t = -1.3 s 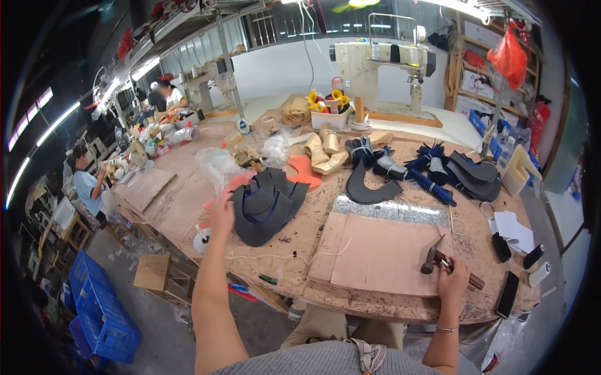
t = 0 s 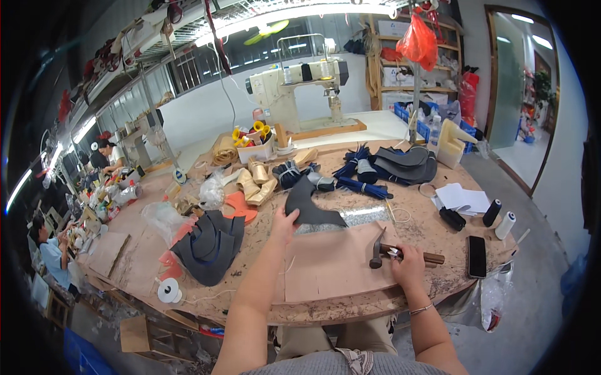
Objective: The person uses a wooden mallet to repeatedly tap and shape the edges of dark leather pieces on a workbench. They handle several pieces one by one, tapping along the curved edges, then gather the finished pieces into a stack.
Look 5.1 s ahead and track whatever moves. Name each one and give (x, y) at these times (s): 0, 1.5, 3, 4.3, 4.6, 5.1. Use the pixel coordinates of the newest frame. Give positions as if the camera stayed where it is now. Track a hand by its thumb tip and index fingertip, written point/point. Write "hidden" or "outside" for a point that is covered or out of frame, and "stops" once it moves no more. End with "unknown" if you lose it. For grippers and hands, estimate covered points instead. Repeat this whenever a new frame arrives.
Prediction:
hammer with wooden handle: (396, 252) (396, 252) (396, 252) (400, 247) (388, 237) (391, 238)
curved dark leather piece with blue edge: (308, 208) (294, 231) (307, 259) stops
thin white cord: (242, 289) (242, 289) (247, 271) (266, 288) stops
yellow-green thread snips: (394, 252) (397, 251) (420, 243) stops
left hand: (298, 211)/(291, 203) (330, 236)/(328, 233) (295, 282)/(295, 279) (352, 270)/(349, 269) stops
right hand: (394, 260)/(398, 248) (395, 256)/(399, 247) (333, 273)/(328, 268) (377, 240)/(380, 246) (363, 233)/(368, 240) (367, 234)/(370, 242)

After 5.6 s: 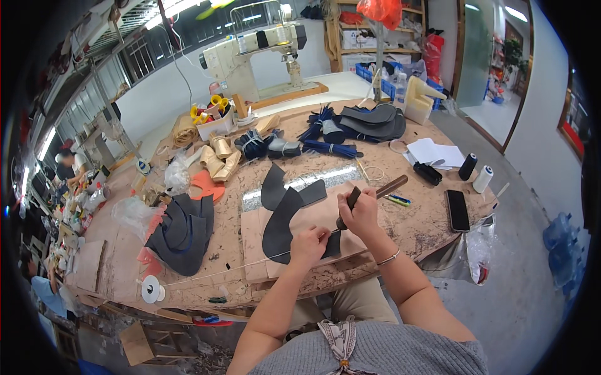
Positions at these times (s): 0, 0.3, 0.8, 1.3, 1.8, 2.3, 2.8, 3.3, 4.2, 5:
hammer with wooden handle: (365, 198) (361, 203) (363, 205) (373, 204) (375, 205) (368, 201) (365, 203) (372, 192) (359, 199) (368, 191)
curved dark leather piece with blue edge: (277, 231) (277, 231) (276, 229) (279, 235) (280, 237) (280, 236) (278, 236) (284, 234) (294, 232) (299, 235)
left hand: (329, 234)/(327, 233) (321, 239)/(323, 236) (307, 243)/(307, 241) (332, 235)/(332, 231) (333, 237)/(335, 236) (332, 236)/(335, 235) (323, 239)/(327, 237) (329, 235)/(332, 234) stops
right hand: (339, 198)/(344, 205) (334, 203)/(340, 210) (337, 203)/(342, 209) (348, 207)/(354, 211) (351, 203)/(357, 208) (344, 201)/(350, 209) (340, 202)/(346, 208) (342, 199)/(351, 200) (338, 209)/(343, 207) (343, 204)/(348, 203)

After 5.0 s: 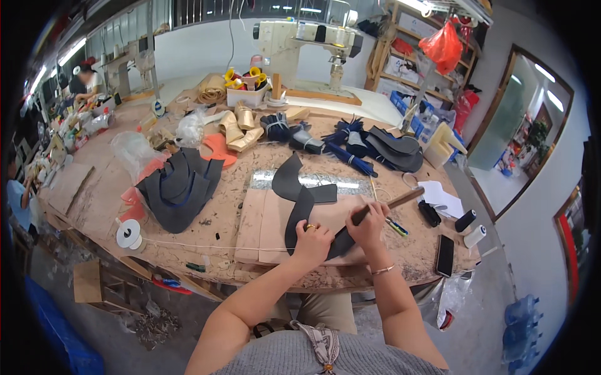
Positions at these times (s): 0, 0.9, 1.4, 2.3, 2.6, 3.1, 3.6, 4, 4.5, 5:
hammer with wooden handle: (377, 210) (375, 211) (372, 222) (375, 226) (374, 227) (373, 225) (373, 225) (374, 226) (375, 216) (364, 218)
curved dark leather piece with blue edge: (297, 230) (299, 233) (297, 234) (309, 248) (307, 247) (307, 248) (305, 258) (310, 259) (316, 258) (323, 257)
left hand: (330, 239)/(330, 237) (327, 242)/(326, 241) (330, 238)/(328, 235) (295, 250)/(292, 238) (276, 243)/(279, 238) (283, 241)/(286, 238) (322, 242)/(322, 240) stops
right hand: (350, 214)/(355, 215) (349, 214)/(354, 215) (348, 219)/(354, 219) (350, 223)/(357, 223) (348, 223)/(356, 223) (348, 221)/(356, 222) (349, 221)/(356, 221) (349, 222)/(357, 222) (345, 215)/(352, 217) (336, 220)/(344, 220)

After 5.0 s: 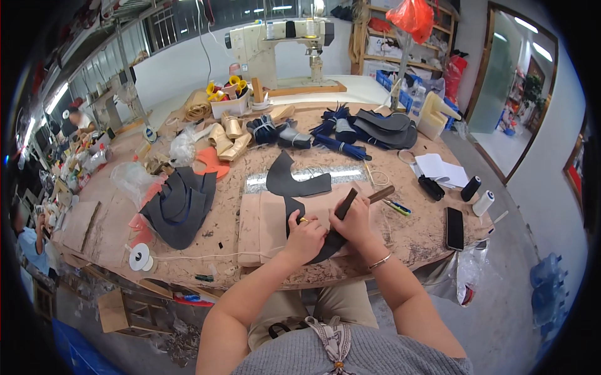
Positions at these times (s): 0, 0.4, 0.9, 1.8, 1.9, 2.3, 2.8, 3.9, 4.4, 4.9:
hammer with wooden handle: (358, 203) (357, 202) (365, 200) (368, 201) (361, 203) (364, 202) (366, 206) (357, 204) (366, 201) (375, 194)
curved dark leather piece with blue edge: (325, 249) (323, 249) (335, 245) (338, 247) (339, 246) (338, 246) (329, 243) (331, 246) (341, 242) (344, 239)
thin white cord: (238, 253) (236, 254) (238, 258) (239, 261) (239, 261) (239, 261) (235, 256) (234, 239) (235, 254) (234, 254)
left hand: (322, 235)/(323, 235) (319, 236)/(321, 236) (328, 232)/(329, 231) (326, 234)/(328, 233) (325, 235)/(326, 233) (327, 244)/(322, 233) (278, 240)/(277, 238) (319, 233)/(321, 233) (327, 234)/(330, 232) (331, 233)/(331, 230)
right hand: (331, 210)/(338, 209) (326, 211)/(334, 212) (338, 206)/(345, 205) (338, 208)/(344, 209) (339, 209)/(345, 210) (339, 209)/(346, 209) (339, 211)/(346, 211) (332, 211)/(339, 209) (341, 206)/(348, 205) (344, 201)/(351, 201)

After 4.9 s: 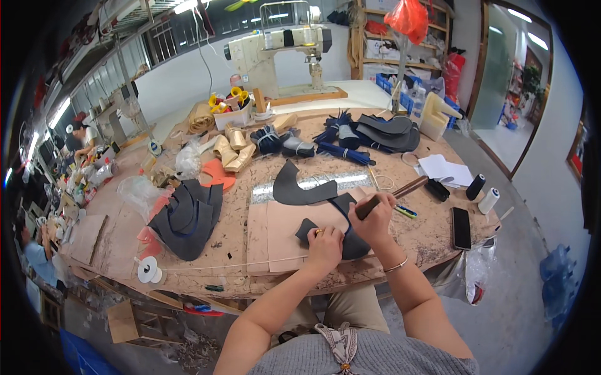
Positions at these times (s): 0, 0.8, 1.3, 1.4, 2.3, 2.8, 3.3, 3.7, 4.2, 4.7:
hammer with wooden handle: (381, 200) (371, 210) (371, 212) (369, 211) (369, 212) (368, 210) (381, 209) (377, 203) (368, 210) (374, 210)
curved dark leather piece with blue edge: (353, 245) (352, 249) (339, 248) (340, 246) (341, 245) (341, 247) (354, 244) (353, 244) (348, 248) (350, 243)
thin white cord: (244, 263) (247, 264) (247, 267) (248, 252) (234, 258) (246, 252) (248, 255) (246, 255) (246, 254) (244, 260)
left hand: (339, 239)/(339, 237) (339, 241)/(338, 237) (302, 258)/(296, 256) (297, 242)/(291, 240) (312, 217)/(314, 212) (326, 240)/(329, 235) (338, 245)/(342, 243) (338, 244)/(339, 242) (334, 245)/(333, 245) (339, 244)/(339, 243)
right hand: (351, 207)/(358, 207) (346, 212)/(353, 212) (343, 217)/(350, 215) (342, 217)/(350, 216) (343, 217)/(349, 218) (343, 217)/(350, 214) (355, 215)/(362, 216) (351, 216)/(356, 214) (344, 223)/(351, 223) (349, 221)/(355, 220)

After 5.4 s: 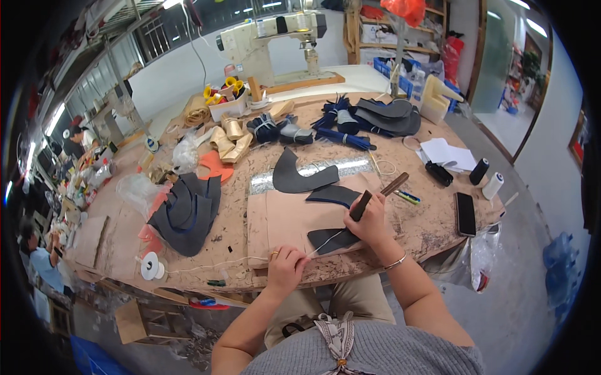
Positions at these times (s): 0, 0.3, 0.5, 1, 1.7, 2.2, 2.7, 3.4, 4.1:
thin white cord: (249, 258) (247, 248) (241, 249) (248, 244) (246, 246) stops
left hand: (308, 257)/(303, 255) (296, 233)/(291, 233) (282, 235)/(279, 232) (332, 231)/(336, 228) (332, 231)/(335, 230) (329, 233)/(331, 232) (328, 233)/(323, 229) (335, 228)/(341, 227) (332, 231)/(335, 229)

